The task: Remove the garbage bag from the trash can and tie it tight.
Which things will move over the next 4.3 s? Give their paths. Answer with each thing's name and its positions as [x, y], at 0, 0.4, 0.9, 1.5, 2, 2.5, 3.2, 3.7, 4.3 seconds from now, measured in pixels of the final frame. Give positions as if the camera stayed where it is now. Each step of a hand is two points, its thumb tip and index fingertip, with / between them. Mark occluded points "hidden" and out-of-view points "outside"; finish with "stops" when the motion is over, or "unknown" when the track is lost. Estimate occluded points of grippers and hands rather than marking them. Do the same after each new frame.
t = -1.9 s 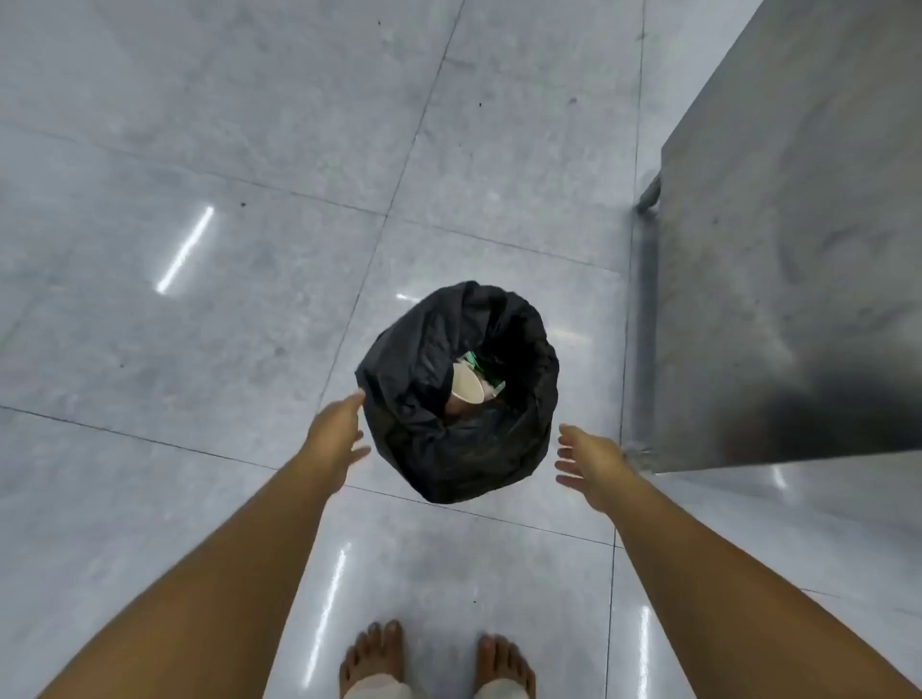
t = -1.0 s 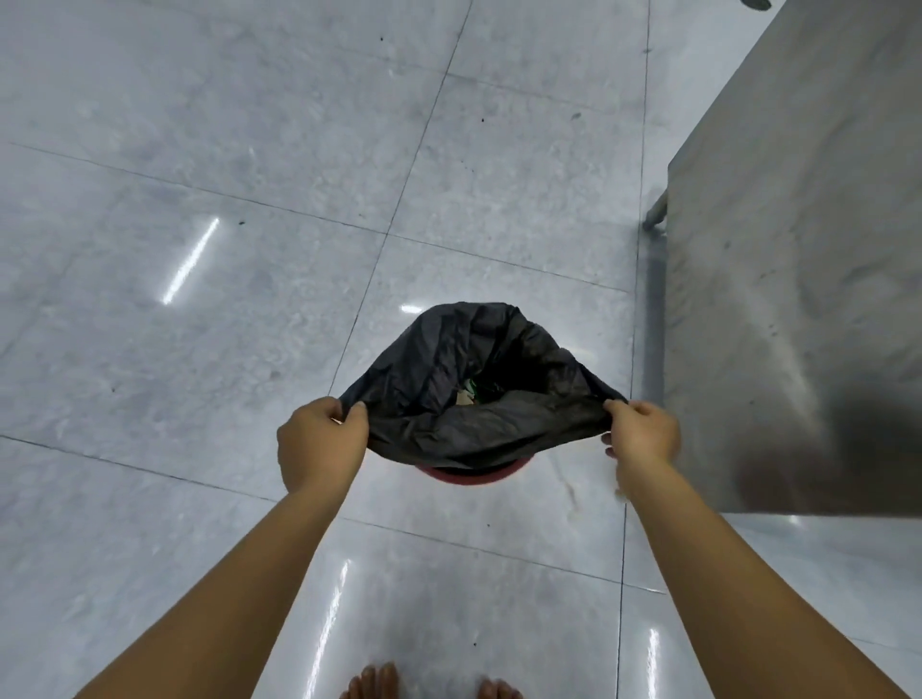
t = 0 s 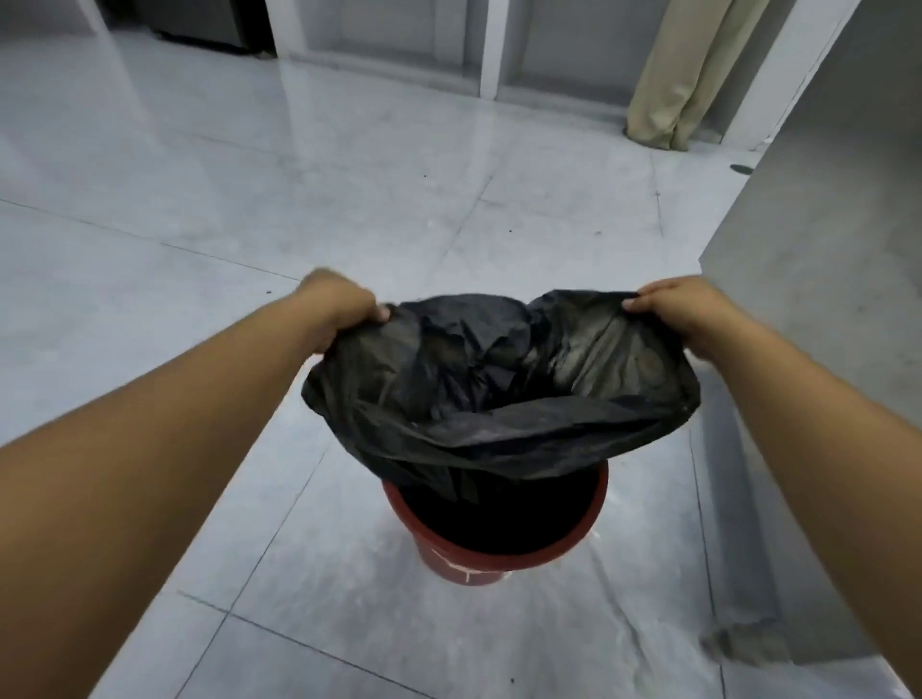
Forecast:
black garbage bag: [497, 404] [495, 390] [531, 414] [519, 398] [511, 382] [521, 391] [517, 383] [516, 382] [499, 366]
left hand: [389, 320]/[375, 322] [268, 370]/[277, 310] [545, 341]/[534, 306] [571, 311]/[562, 274] [530, 420]/[493, 337] [527, 350]/[515, 357] [513, 351]/[511, 336] [483, 379]/[482, 355] [496, 341]/[458, 357]
right hand: [617, 307]/[622, 305] [679, 303]/[680, 344] [565, 310]/[554, 320] [522, 437]/[526, 363] [503, 349]/[501, 321] [626, 476]/[627, 473] [646, 371]/[635, 403] [575, 373]/[575, 387] [581, 409]/[597, 422]

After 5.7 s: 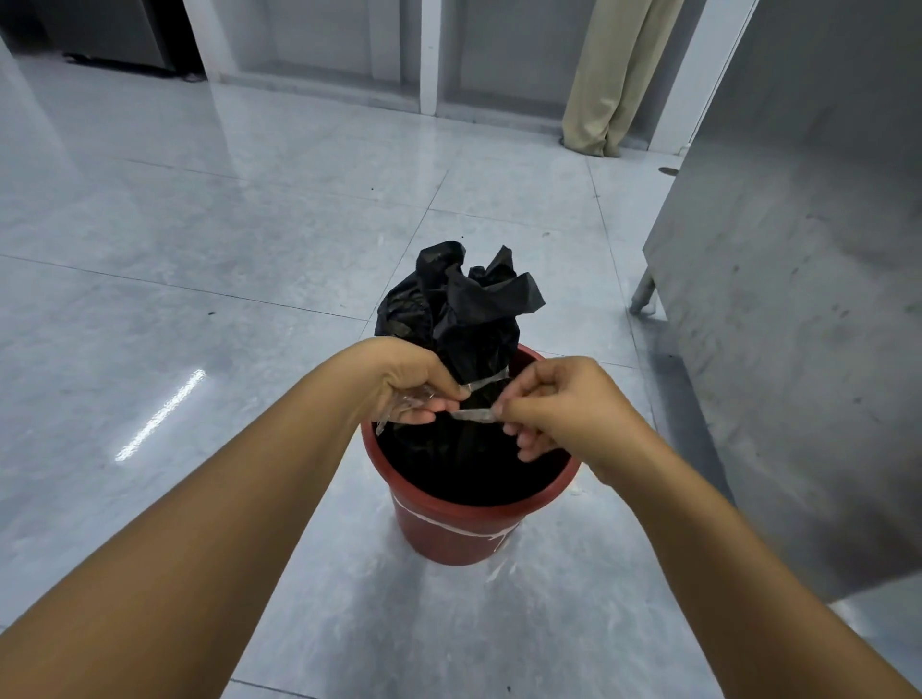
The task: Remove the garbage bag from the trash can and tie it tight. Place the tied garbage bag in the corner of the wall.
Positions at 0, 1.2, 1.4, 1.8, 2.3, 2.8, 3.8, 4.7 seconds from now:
black garbage bag: [464, 346] [464, 340] [468, 338] [466, 339] [463, 340] [460, 356] [469, 358] outside
clear plastic tie strip: [473, 409] [458, 401] [460, 391] [455, 388] [468, 387] [478, 390] [507, 389] outside
left hand: [466, 401]/[460, 402] [473, 401]/[470, 390] [477, 394]/[471, 384] [482, 385]/[473, 377] [482, 365]/[468, 365] [477, 361]/[454, 379] [479, 388]/[470, 364] outside
right hand: [498, 411]/[500, 411] [466, 402]/[480, 407] [472, 401]/[479, 405] [467, 391]/[470, 396] [456, 402]/[478, 401] [509, 404]/[514, 365] [541, 415]/[543, 401] outside

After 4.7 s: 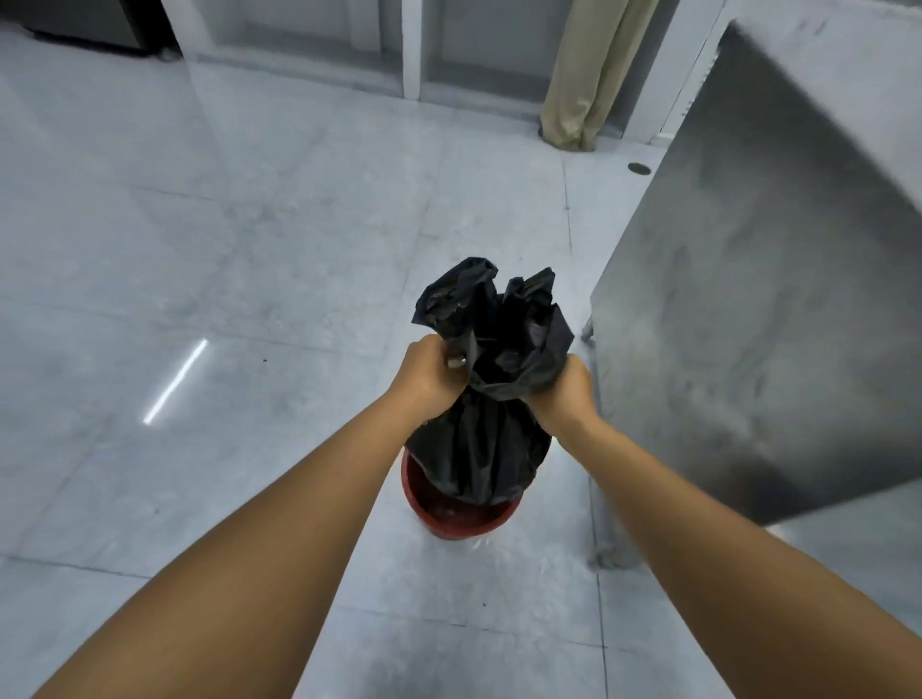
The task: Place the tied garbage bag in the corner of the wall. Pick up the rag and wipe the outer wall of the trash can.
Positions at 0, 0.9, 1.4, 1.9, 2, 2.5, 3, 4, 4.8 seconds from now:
black garbage bag: [486, 396] hidden hidden hidden hidden outside outside outside hidden
clear plastic tie strip: [457, 362] hidden hidden hidden hidden outside outside outside hidden

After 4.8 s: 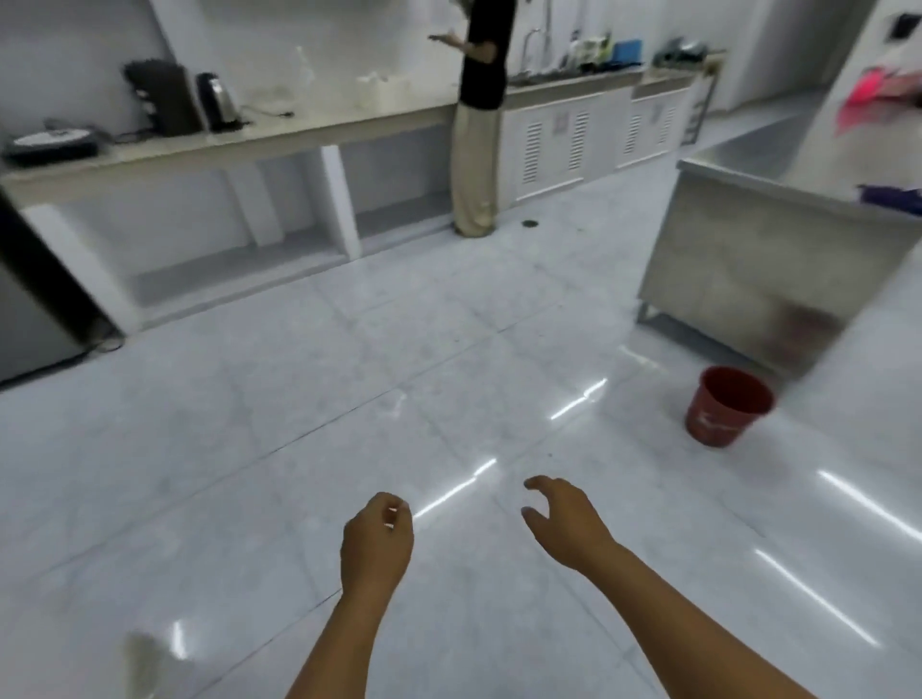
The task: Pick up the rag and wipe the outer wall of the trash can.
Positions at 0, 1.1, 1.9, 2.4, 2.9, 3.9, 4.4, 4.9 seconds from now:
red plastic trash can: [728, 405] [728, 405] [728, 405] [728, 405] [728, 405] [728, 405] [732, 395] [749, 404]
dark blue rag: [892, 199] [892, 199] [913, 193] [887, 209] [894, 212] [815, 369] [774, 394] [752, 387]
left hand: [402, 504]/[409, 512] [793, 310]/[798, 316] outside/[912, 176] [899, 195]/[880, 196] [901, 181]/[898, 183] [800, 398]/[773, 393] [774, 395]/[769, 391] [761, 389]/[764, 381]
right hand: [523, 506]/[527, 480] [916, 336]/[905, 338] outside [921, 211]/[915, 199] [913, 208]/[902, 189] [829, 350]/[825, 354] [792, 369]/[785, 371] [766, 374]/[752, 366]

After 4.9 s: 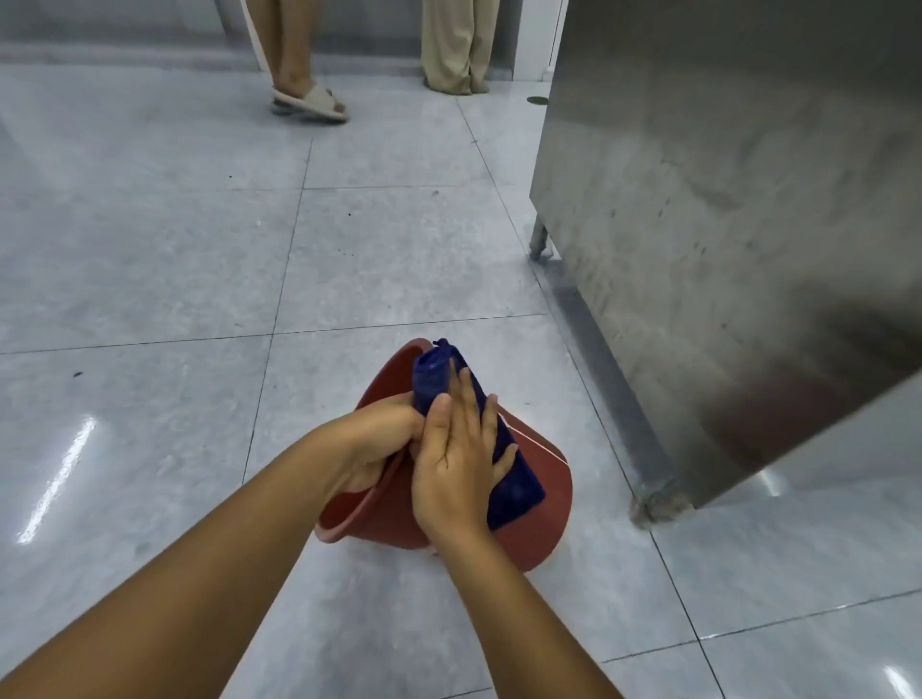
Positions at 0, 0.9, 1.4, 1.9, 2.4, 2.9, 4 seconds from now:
red plastic trash can: [439, 476] [445, 493] [413, 554] [411, 502] [409, 490] [407, 519] [374, 476]
dark blue rag: [483, 435] [596, 481] [464, 494] [426, 427] [503, 480] [503, 507] [478, 468]
left hand: [434, 443]/[474, 425] [445, 461]/[465, 449] [423, 380]/[442, 425] [389, 356]/[436, 385] [383, 397]/[406, 396] [378, 380]/[402, 434] [339, 399]/[381, 416]
right hand: [444, 393]/[453, 355] [628, 436]/[606, 449] [418, 422]/[409, 396] [411, 387]/[411, 370] [525, 423]/[512, 456] [558, 427]/[519, 449] [521, 410]/[502, 430]

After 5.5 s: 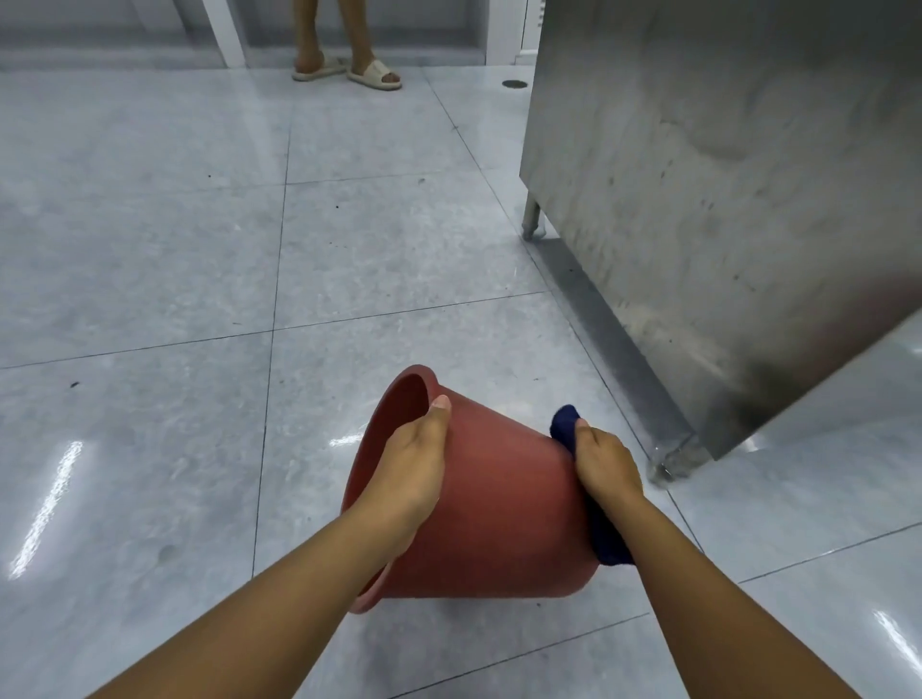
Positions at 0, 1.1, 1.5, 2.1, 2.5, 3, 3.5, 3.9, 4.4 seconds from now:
red plastic trash can: [468, 502] [476, 494] [468, 463] [464, 499] [439, 463] [443, 477] [446, 505] [436, 488] [425, 448]
dark blue rag: [588, 487] [527, 448] [587, 489] [487, 421] [507, 421] [582, 439] [495, 437] [535, 437] [569, 419]
left hand: [435, 393]/[467, 438] [462, 384]/[492, 394] [502, 415]/[519, 427] [461, 380]/[506, 392] [430, 390]/[461, 403] [474, 514]/[480, 430] [400, 363]/[451, 390] [390, 373]/[437, 411] [431, 426]/[446, 415]
right hand: [587, 419]/[572, 443] [497, 392]/[486, 386] [607, 426]/[579, 454] [464, 369]/[435, 375] [491, 380]/[484, 368] [622, 385]/[587, 403] [425, 394]/[416, 370] [488, 386]/[491, 407] [589, 365]/[565, 396]

